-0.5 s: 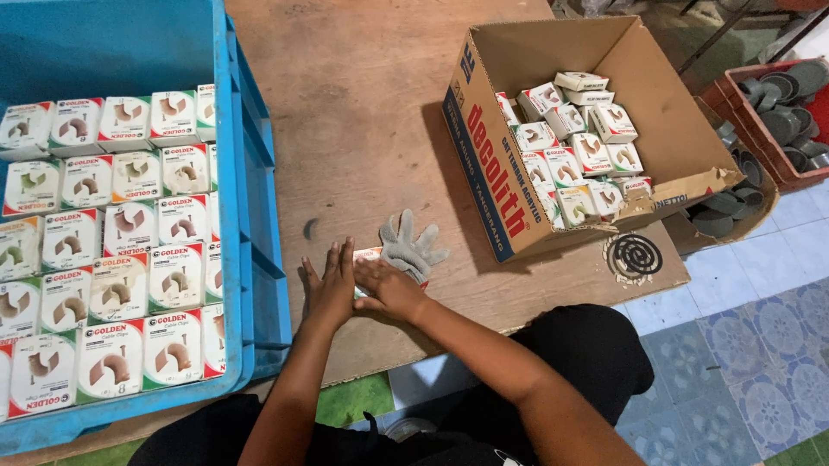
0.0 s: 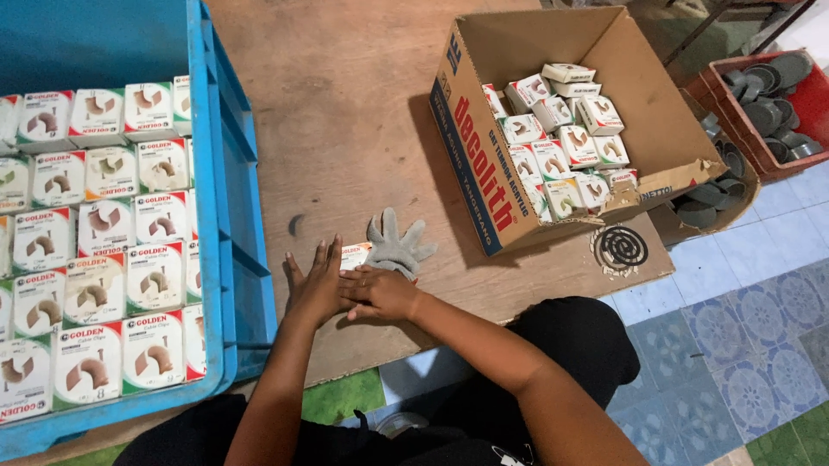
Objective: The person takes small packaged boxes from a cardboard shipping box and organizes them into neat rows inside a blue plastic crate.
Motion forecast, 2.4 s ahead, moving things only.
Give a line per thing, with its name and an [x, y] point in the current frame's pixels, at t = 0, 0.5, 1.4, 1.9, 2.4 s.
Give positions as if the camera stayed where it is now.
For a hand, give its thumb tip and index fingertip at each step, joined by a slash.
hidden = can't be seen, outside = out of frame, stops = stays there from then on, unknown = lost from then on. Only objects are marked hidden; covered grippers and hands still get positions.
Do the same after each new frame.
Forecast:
stack of small white cable clip boxes: [356, 269] [360, 269] [361, 276] [295, 277] [22, 291]
left hand: [356, 305]/[336, 234] [366, 300]/[351, 249] [361, 312]/[353, 252] [294, 338]/[279, 246] [31, 351]/outside
right hand: [346, 319]/[334, 294] [359, 265]/[372, 237] [376, 309]/[357, 246] [319, 335]/[295, 232] [53, 340]/outside

